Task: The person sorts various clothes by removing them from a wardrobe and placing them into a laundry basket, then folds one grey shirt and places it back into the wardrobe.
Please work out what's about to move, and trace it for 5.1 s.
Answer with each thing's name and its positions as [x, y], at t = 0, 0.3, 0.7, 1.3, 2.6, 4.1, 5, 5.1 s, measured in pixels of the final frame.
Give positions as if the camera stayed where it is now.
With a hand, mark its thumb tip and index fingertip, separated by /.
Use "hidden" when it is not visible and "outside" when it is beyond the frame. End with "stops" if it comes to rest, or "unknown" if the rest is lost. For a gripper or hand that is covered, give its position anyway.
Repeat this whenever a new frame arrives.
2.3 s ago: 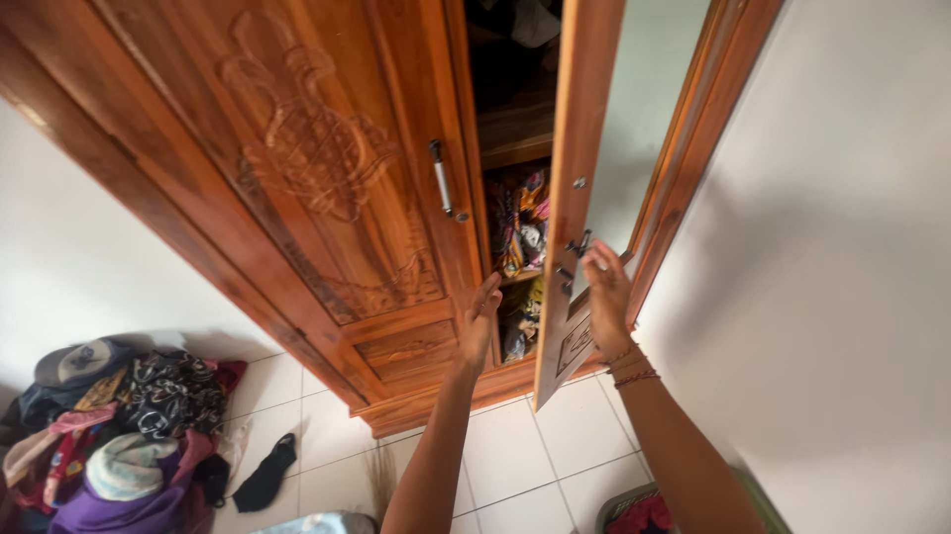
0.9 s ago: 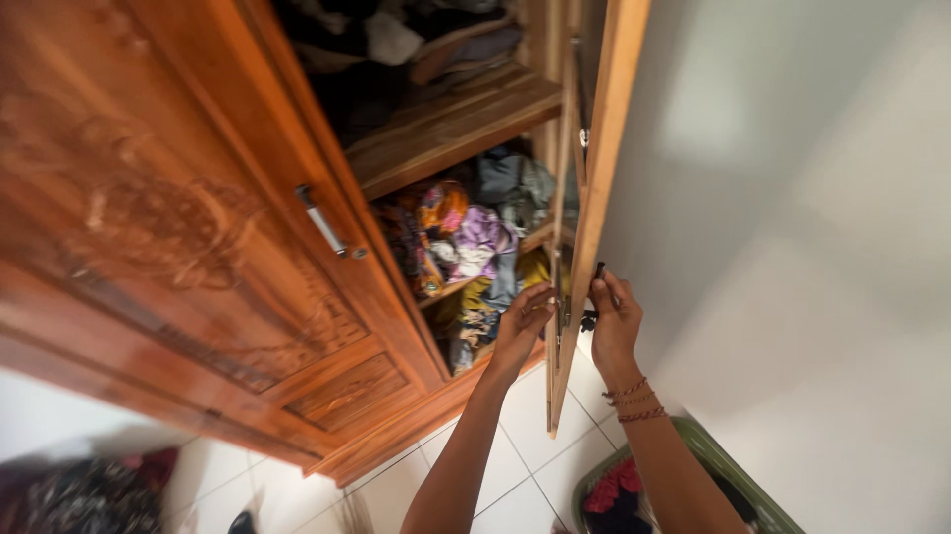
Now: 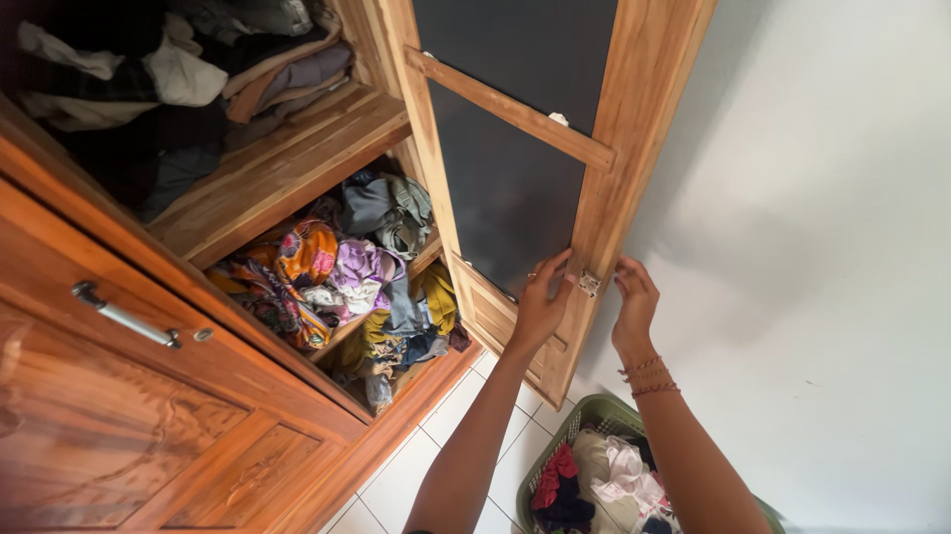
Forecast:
wooden wardrobe door with mirror: [528, 185] [532, 180] [529, 179] [475, 196] stops
orange patterned batik cloth: [290, 270] [290, 270] [290, 270] [290, 270] [297, 278] [334, 323] [589, 423] [646, 453]
left hand: [573, 277]/[568, 250] [584, 273]/[585, 241] [593, 278]/[595, 247] [496, 283]/[487, 259] [277, 315]/[257, 319] [311, 336]/[278, 338] [604, 444]/[569, 391] [672, 485]/[640, 421]
right hand: [627, 271]/[616, 258] [621, 275]/[624, 259] [621, 269]/[624, 255] [541, 265]/[529, 250] [290, 304]/[288, 262] [380, 308]/[353, 309] [661, 454]/[616, 420] [729, 496]/[679, 451]

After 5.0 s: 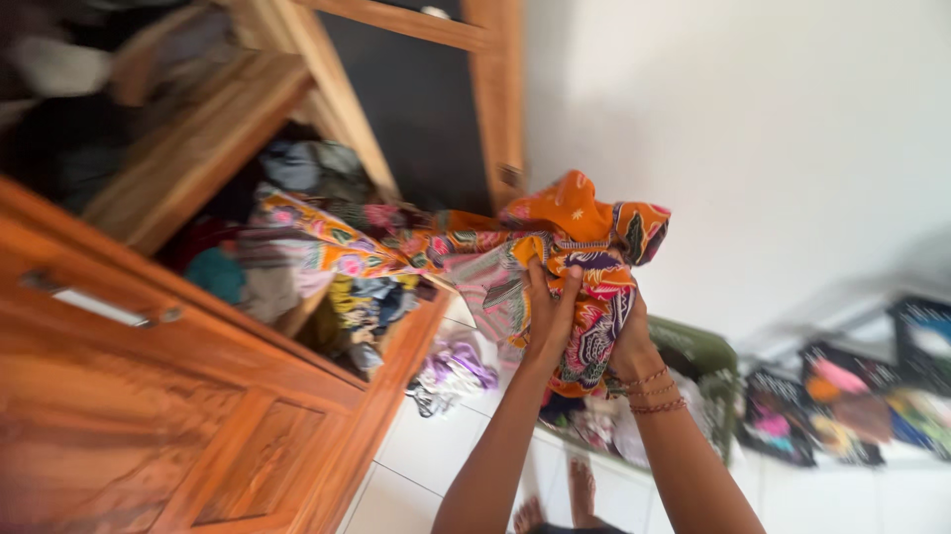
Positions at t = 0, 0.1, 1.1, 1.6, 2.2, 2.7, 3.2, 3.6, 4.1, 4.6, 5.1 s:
orange patterned batik cloth: [565, 267] [617, 275] [695, 361] [668, 371] [653, 345] [642, 347] [651, 348] [628, 330] [666, 354] [649, 359] [649, 359]
left hand: [577, 266]/[544, 249] [634, 278]/[606, 256] [687, 343]/[683, 338] [665, 350]/[663, 345] [647, 357]/[638, 337] [617, 352]/[617, 341] [551, 358]/[537, 338] [583, 364]/[573, 343] [655, 369]/[653, 348] [615, 360]/[609, 352] [461, 381]/[450, 375]
right hand: [626, 272]/[587, 262] [683, 287]/[641, 273] [717, 340]/[710, 332] [688, 349]/[679, 343] [652, 351]/[662, 332] [654, 349]/[656, 345] [570, 393]/[558, 366] [653, 307]/[640, 302] [657, 370]/[667, 363] [634, 380]/[632, 381] [521, 349]/[518, 349]

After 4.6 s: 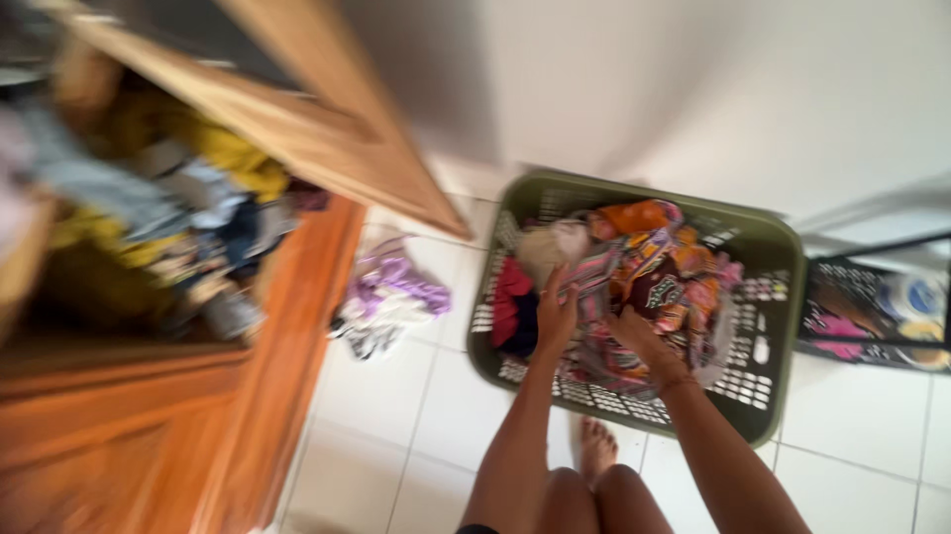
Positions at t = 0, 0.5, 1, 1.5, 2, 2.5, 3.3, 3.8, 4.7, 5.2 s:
purple and white clothes: [389, 297] [389, 297] [383, 287] [367, 293] [392, 192] [711, 230] [443, 367] stops
left hand: [571, 289]/[564, 271] [306, 315]/[289, 303] [329, 308]/[321, 300] [351, 284]/[360, 288] [382, 251]/[371, 209] [674, 249]/[665, 204] outside outside outside outside
right hand: [597, 314]/[594, 311] [400, 274]/[405, 265] [404, 272]/[418, 272] [349, 277]/[375, 278] [425, 230]/[427, 208] [700, 245]/[756, 232] [141, 151]/[129, 103] outside [45, 30]/[117, 23] outside

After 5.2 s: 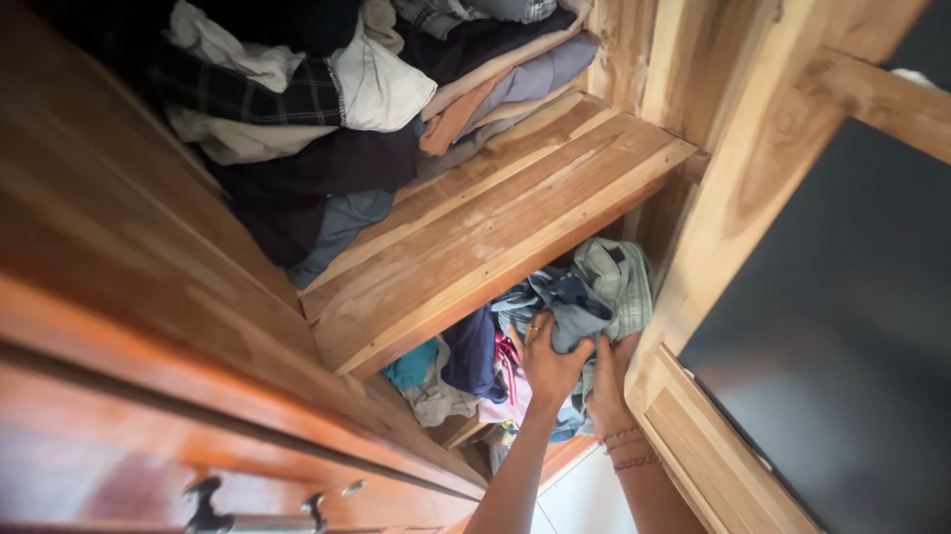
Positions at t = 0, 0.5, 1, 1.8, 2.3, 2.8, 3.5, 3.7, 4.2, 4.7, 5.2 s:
bundle of grey and green clothes: [582, 297] [558, 356] [666, 504] outside outside outside outside outside stops
left hand: [588, 340]/[555, 315] [565, 395]/[540, 368] outside/[651, 515] outside outside outside outside outside outside outside [460, 443]/[428, 399]
right hand: [599, 331]/[619, 314] [588, 399]/[612, 358] outside/[750, 508] outside outside outside outside outside outside outside [525, 406]/[511, 351]

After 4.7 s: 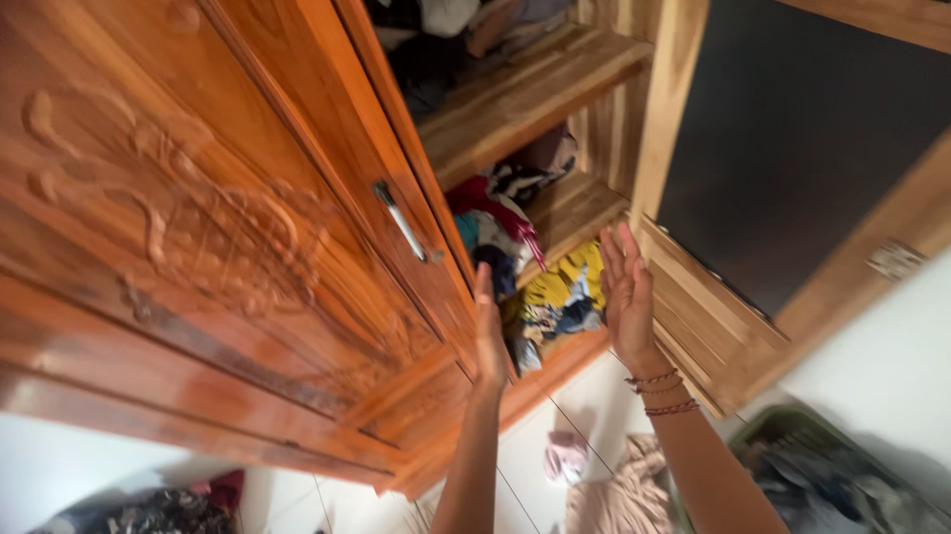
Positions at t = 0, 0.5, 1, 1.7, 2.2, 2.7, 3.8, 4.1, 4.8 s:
bundle of red, teal and cream clothes: [490, 230] [490, 230] [477, 254] [482, 252] [562, 239] [746, 304] [843, 525] outside outside
left hand: [482, 295]/[481, 262] [505, 244]/[481, 230] [473, 245]/[444, 252] [499, 252]/[483, 250] [538, 249]/[540, 244] [729, 305]/[739, 295] [913, 526]/outside outside [842, 505]/[842, 501]
right hand: [641, 255]/[619, 220] [546, 199]/[535, 184] [503, 220]/[514, 207] [499, 244]/[499, 237] [623, 236]/[590, 221] [860, 345]/[810, 308] outside outside outside

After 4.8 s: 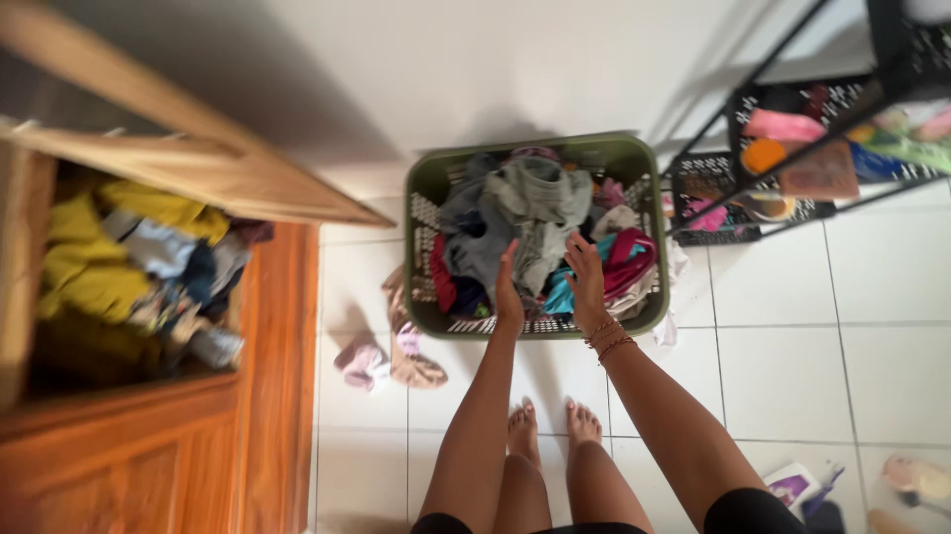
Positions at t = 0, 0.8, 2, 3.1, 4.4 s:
pink and beige garments: [392, 356] [392, 356] [290, 280] [413, 229] hidden
bundle of mustard yellow and patterned clothes: [119, 267] [119, 267] [119, 267] [119, 267] [156, 239]
left hand: [505, 258]/[515, 243] [254, 376]/[264, 357] [275, 297]/[295, 277] [331, 225]/[329, 212] [119, 265]/[108, 279]
right hand: [592, 247]/[572, 234] [329, 320]/[323, 307] [307, 284]/[325, 261] [366, 212]/[367, 198] [153, 202]/[170, 194]

